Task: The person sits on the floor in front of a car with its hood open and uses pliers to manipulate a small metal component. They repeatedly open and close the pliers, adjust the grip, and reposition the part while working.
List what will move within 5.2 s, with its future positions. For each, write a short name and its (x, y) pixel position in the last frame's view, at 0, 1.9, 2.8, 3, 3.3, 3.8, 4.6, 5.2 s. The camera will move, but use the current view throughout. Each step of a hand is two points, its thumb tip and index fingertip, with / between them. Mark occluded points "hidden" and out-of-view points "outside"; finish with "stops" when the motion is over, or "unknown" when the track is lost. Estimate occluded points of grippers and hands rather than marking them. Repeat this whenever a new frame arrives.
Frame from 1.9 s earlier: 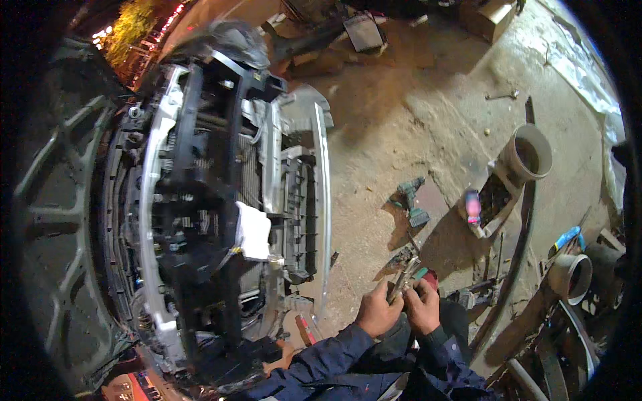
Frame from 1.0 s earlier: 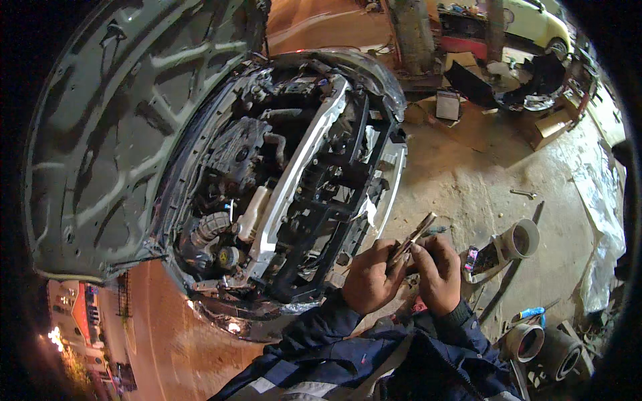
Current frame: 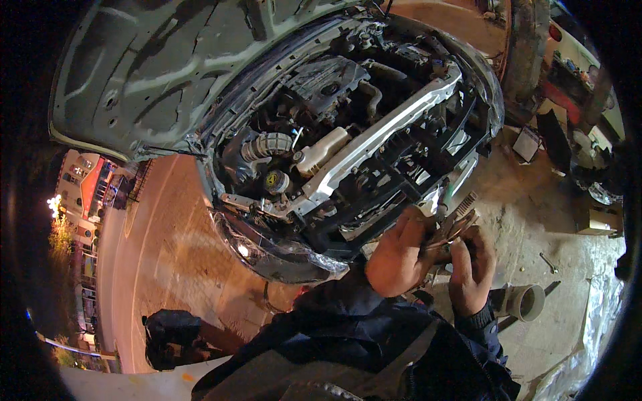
metal locking pliers with green grip: (448, 229) (426, 281) (436, 293) (436, 296) (438, 295) (438, 293) (434, 293) (435, 298)
left hand: (434, 243)/(433, 224) (425, 295)/(422, 284) (429, 307)/(430, 288) (426, 307)/(433, 285) (425, 307)/(433, 296) (425, 305)/(432, 292) (427, 303)/(424, 292) (431, 309)/(423, 298)
right hand: (457, 237)/(452, 236) (441, 315)/(445, 314) (448, 326)/(444, 321) (443, 327)/(436, 324) (436, 326)/(430, 325) (433, 329)/(427, 322) (433, 323)/(430, 323) (435, 333)/(432, 332)

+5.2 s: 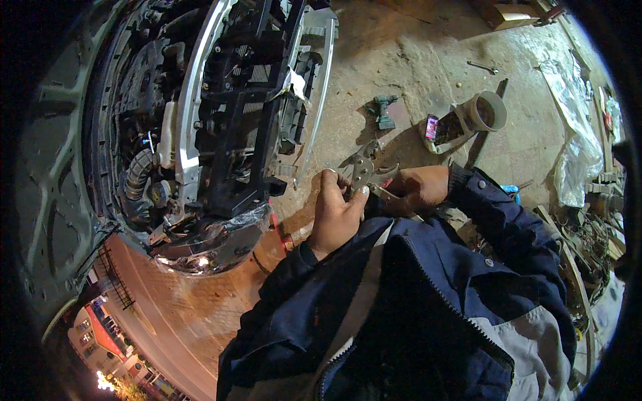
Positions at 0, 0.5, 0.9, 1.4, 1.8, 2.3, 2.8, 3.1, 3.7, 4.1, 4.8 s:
metal locking pliers with green grip: (361, 175) (363, 174) (362, 170) (361, 166) (358, 166) (337, 156) (335, 155) (339, 157) (343, 159) (339, 158) (328, 163)
left hand: (364, 190)/(348, 184) (365, 187)/(347, 177) (364, 181)/(354, 178) (363, 177)/(365, 171) (356, 177)/(361, 171) (338, 167)/(343, 159) (341, 171)/(341, 160) (344, 176)/(340, 164) (347, 176)/(338, 165) (348, 175)/(338, 165) (342, 178)/(326, 168)
right hand: (389, 212)/(388, 212) (394, 212)/(388, 210) (392, 206)/(389, 206) (394, 205)/(392, 205) (391, 206)/(393, 204) (373, 182)/(365, 162) (359, 170)/(362, 168) (352, 163)/(357, 172) (360, 167)/(363, 167) (363, 164)/(363, 161) (356, 177)/(352, 172)

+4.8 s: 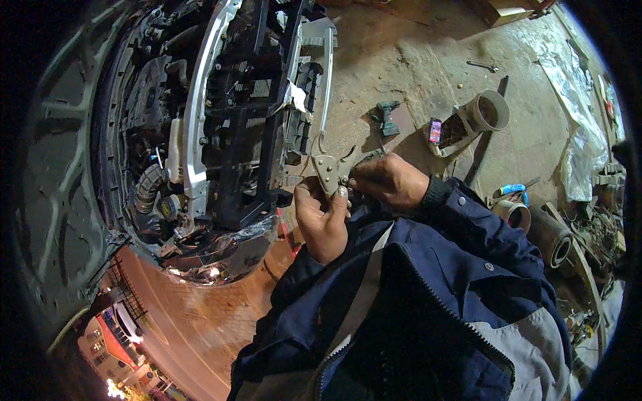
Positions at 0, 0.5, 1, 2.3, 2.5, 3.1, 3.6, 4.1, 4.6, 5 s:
metal locking pliers with green grip: (328, 174) (328, 176) (329, 174) (336, 177) (337, 176) (342, 173) (345, 170) (349, 168) (350, 169) (356, 168)
left hand: (343, 188)/(327, 180) (342, 189)/(322, 181) (342, 189)/(320, 180) (343, 194)/(325, 172) (341, 196)/(329, 173) (346, 195)/(329, 170) (352, 190)/(342, 177) (352, 192)/(331, 161) (350, 197)/(336, 179) (356, 192)/(342, 184)
right hand: (356, 187)/(352, 182) (354, 187)/(360, 184) (352, 183)/(363, 183) (353, 184)/(362, 188) (353, 185)/(362, 189) (357, 182)/(367, 186) (360, 180)/(370, 183) (365, 175)/(376, 182) stops

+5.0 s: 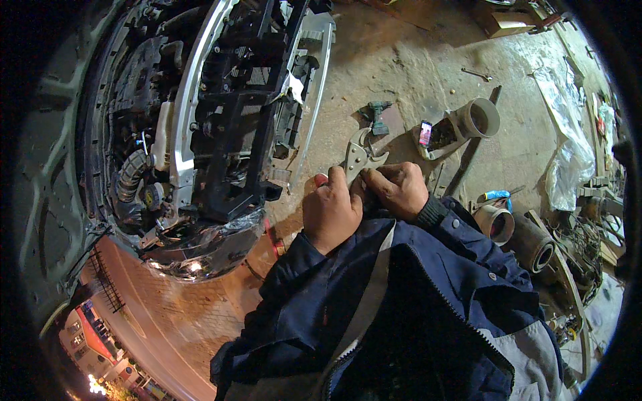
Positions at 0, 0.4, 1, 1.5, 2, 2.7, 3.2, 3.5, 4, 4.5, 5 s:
metal locking pliers with green grip: (355, 163) (354, 163) (345, 167) (330, 181) (317, 208) (324, 194) (317, 207) (312, 221) (312, 207) (313, 184) (307, 189)
left hand: (354, 188)/(340, 179) (355, 186)/(341, 181) (349, 184)/(336, 183) (333, 195)/(323, 194) (320, 217)/(313, 214) (325, 204)/(316, 203) (319, 214)/(316, 220) (312, 226)/(314, 236) (316, 210)/(317, 216) (315, 188)/(318, 195) (306, 197)/(312, 199)
right hand: (367, 174)/(374, 181) (371, 175)/(374, 181) (370, 181)/(368, 184) (378, 180)/(374, 181) (422, 192)/(420, 197) (376, 228)/(373, 228) (358, 237)/(358, 238) (382, 249)/(383, 249) (382, 229)/(384, 227) (339, 180)/(341, 179) (326, 172)/(329, 170)

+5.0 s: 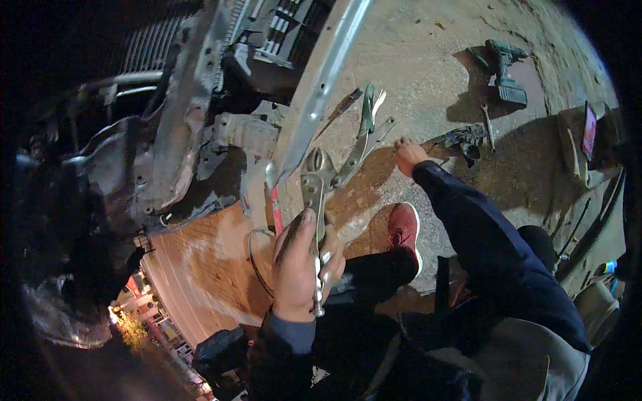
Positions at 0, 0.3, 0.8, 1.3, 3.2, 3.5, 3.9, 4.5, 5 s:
metal locking pliers with green grip: (316, 190) (316, 186) (316, 221) (311, 212) (311, 209) (314, 204) (309, 210) (306, 211) (301, 203)
left hand: (304, 214)/(327, 222) (306, 196)/(331, 203) (300, 245)/(336, 238) (295, 232)/(327, 232) (278, 212)/(325, 212) (284, 207)/(334, 203) (280, 210)/(326, 204) (274, 209)/(323, 207) (279, 211)/(324, 196)
right hand: (394, 154)/(399, 152) (425, 160)/(424, 157) (424, 169)/(416, 163) (419, 167)/(418, 165) (368, 274)/(368, 262) (365, 258)/(360, 246) (359, 258)/(356, 238) (357, 270)/(358, 253) (361, 272)/(365, 251)

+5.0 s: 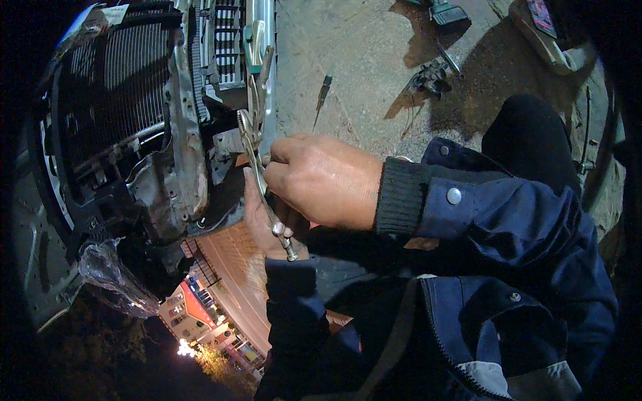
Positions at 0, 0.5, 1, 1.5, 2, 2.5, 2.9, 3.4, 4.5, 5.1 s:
metal locking pliers with green grip: (256, 166) (270, 150) (286, 144) (294, 146) (287, 152) (291, 149) (292, 144) (297, 143) (353, 132) (358, 134)
left hand: (244, 176)/(269, 157) (255, 163)/(283, 158) (294, 159)/(306, 155) (314, 169)/(306, 162) (317, 175)/(301, 158) (312, 164)/(290, 150) (313, 161)/(294, 144) (322, 160)/(290, 146) (343, 159)/(325, 141) (342, 164)/(338, 147)
right hand: (291, 197)/(287, 179) (300, 172)/(297, 158) (315, 164)/(318, 150) (330, 164)/(326, 144) (332, 153)/(334, 155) (330, 156)/(332, 158) (330, 152)/(336, 148) (337, 155)/(336, 146) (354, 133)/(349, 137) (360, 118)/(354, 124)

